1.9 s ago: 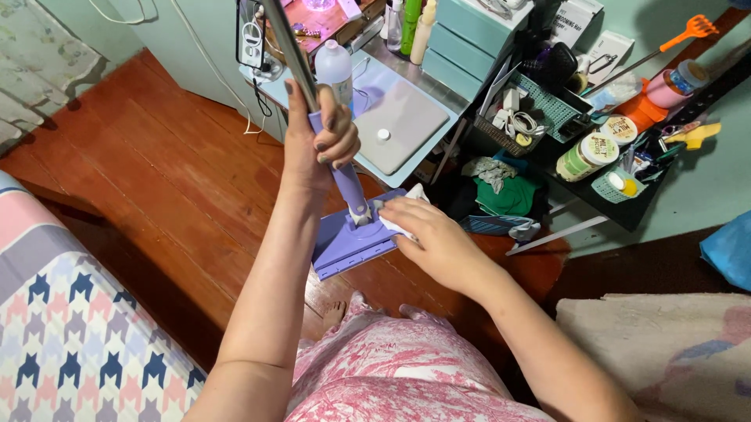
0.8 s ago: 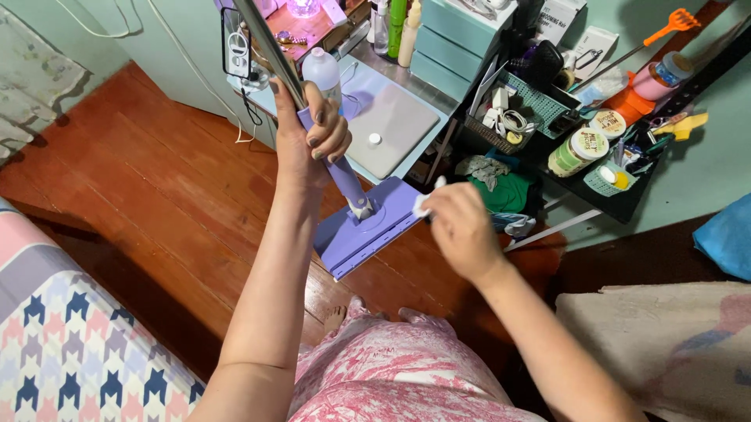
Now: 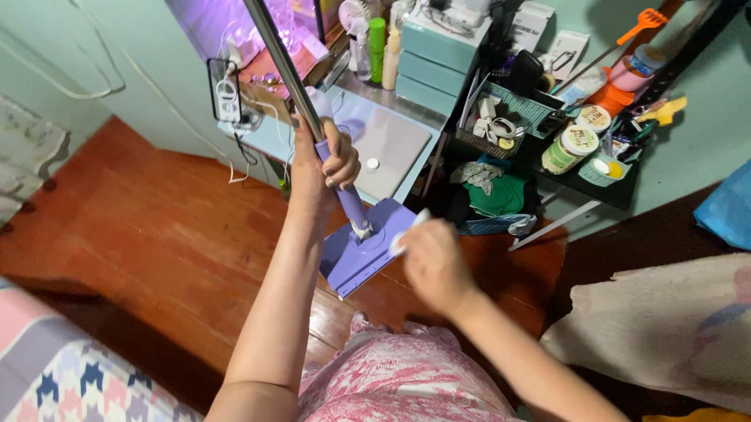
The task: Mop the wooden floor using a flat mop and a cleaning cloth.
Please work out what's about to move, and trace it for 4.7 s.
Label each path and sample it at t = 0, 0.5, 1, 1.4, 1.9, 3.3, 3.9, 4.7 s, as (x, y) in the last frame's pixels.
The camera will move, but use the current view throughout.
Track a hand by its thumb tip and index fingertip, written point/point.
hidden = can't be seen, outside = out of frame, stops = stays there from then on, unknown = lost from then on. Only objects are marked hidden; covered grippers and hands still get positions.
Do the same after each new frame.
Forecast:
purple flat mop with metal pole: (322, 145) (362, 159) (437, 166) (450, 170) (456, 175) (435, 217) (447, 217) (433, 246)
white cleaning wipe: (408, 234) (415, 180) (420, 179) (422, 183) (458, 149) (457, 175) (470, 192) (533, 156)
left hand: (290, 117)/(330, 150) (357, 151)/(370, 185) (424, 216)/(420, 218) (423, 215)/(424, 209) (394, 234)/(385, 233) (453, 223)/(452, 221) (464, 231)/(452, 236) (450, 259)/(432, 263)
right hand: (413, 250)/(404, 244) (435, 168)/(426, 141) (431, 136)/(430, 158) (434, 144)/(433, 166) (476, 118)/(469, 135) (445, 175)/(480, 142) (489, 173)/(481, 145) (578, 116)/(542, 145)

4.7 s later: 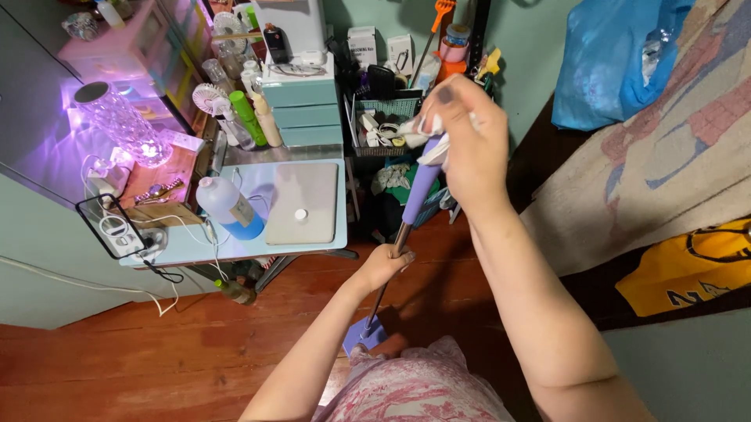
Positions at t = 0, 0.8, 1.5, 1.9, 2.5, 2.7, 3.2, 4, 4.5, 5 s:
purple flat mop with metal pole: (395, 251) (428, 226) (421, 204) (385, 212) (369, 221) (367, 229) (370, 231) (385, 225) (385, 212) (394, 202)
white cleaning wipe: (432, 136) (474, 173) (513, 210) (509, 137) (459, 149) (452, 153) (453, 120) (455, 129) (500, 132) (501, 111)
green Milky biscuit jar: (448, 120) (448, 120) (448, 120) (448, 120) (448, 120) (454, 117) (428, 122) stops
left hand: (413, 256)/(401, 268) (438, 236)/(426, 247) (435, 198)/(432, 206) (393, 202)/(396, 212) (377, 212)/(381, 218) (376, 220)/(379, 225) (375, 220)/(379, 224) (392, 216)/(396, 220) (394, 204)/(395, 206) (401, 193)/(403, 196)
right hand: (445, 92)/(433, 125) (484, 144)/(478, 129) (514, 199)/(504, 196) (507, 148)/(509, 136) (466, 155)/(459, 145) (463, 143)/(461, 131) (455, 129)/(450, 114) (456, 145)/(448, 133) (501, 143)/(496, 137) (485, 116)/(481, 115)

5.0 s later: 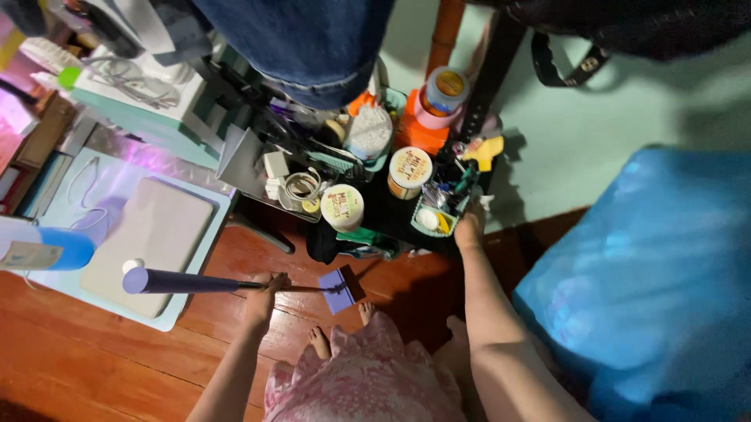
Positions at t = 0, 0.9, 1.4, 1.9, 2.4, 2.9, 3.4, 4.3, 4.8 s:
purple flat mop with metal pole: (264, 286) (262, 286) (263, 283) (251, 279) (238, 299) (235, 305) (244, 299) (237, 318) (235, 320)
white cleaning wipe: (482, 205) (486, 197) (492, 185) (458, 245) (372, 235) (390, 223) (445, 251) (326, 258) (339, 199)
green Milky biscuit jar: (343, 207) (343, 207) (343, 207) (343, 207) (343, 207) (343, 207) (343, 207) (349, 203) (397, 203)
left hand: (281, 276)/(286, 277) (280, 277)/(287, 279) (279, 274)/(285, 274) (267, 271)/(271, 271) (255, 289)/(261, 287) (250, 296)/(258, 295) (259, 289)/(266, 287) (250, 305)/(258, 303) (249, 308)/(254, 308)
right hand: (457, 203)/(456, 195) (463, 201)/(467, 185) (457, 190)/(468, 172) (441, 260)/(442, 239) (387, 239)/(384, 217) (403, 246)/(392, 226) (452, 265)/(451, 243) (338, 252)/(331, 208) (354, 216)/(341, 188)

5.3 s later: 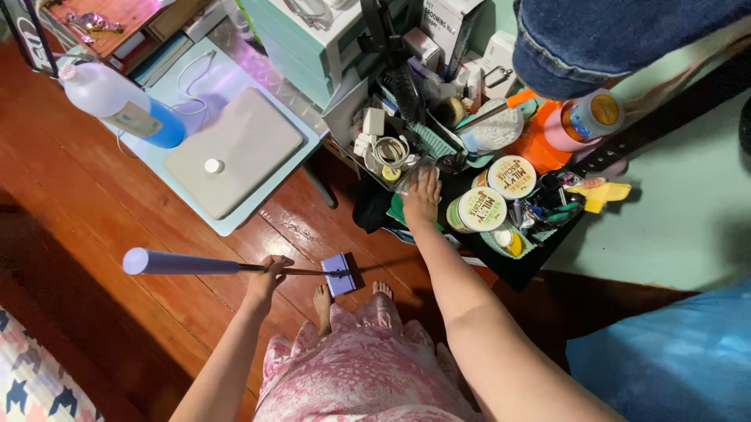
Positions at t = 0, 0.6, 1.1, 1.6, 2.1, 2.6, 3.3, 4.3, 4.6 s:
purple flat mop with metal pole: (268, 268) (281, 253) (310, 230) (305, 230) (307, 228) (310, 224) (357, 227) (396, 239) (386, 242)
white cleaning wipe: (413, 178) (425, 243) (471, 214) (456, 217) (523, 175) (518, 166) (580, 316) outside outside
green Milky biscuit jar: (478, 211) (478, 211) (468, 214) (459, 211) (518, 171) (515, 166) (524, 169) stops
left hand: (282, 260)/(286, 262) (299, 250)/(305, 251) (329, 228)/(331, 233) (323, 229)/(326, 232) (326, 228)/(329, 228) (331, 224)/(331, 224) (375, 231)/(376, 232) (412, 251)/(414, 254) (404, 250)/(406, 253)
right hand: (406, 192)/(418, 170) (430, 245)/(430, 236) (471, 217)/(492, 189) (451, 233)/(474, 187) (513, 192)/(551, 139) (511, 183)/(551, 131) (573, 297)/(588, 282) outside outside

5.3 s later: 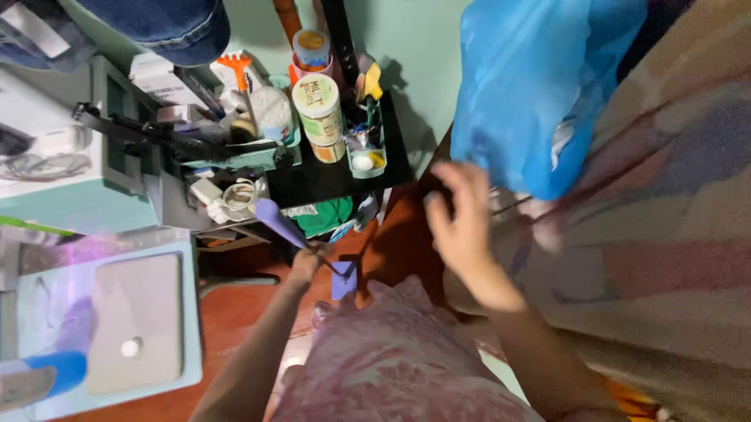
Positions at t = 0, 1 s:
purple flat mop with metal pole: (312, 252) outside
left hand: (329, 248)/(333, 246) (522, 389)/(540, 384)
right hand: (435, 196)/(440, 169) outside

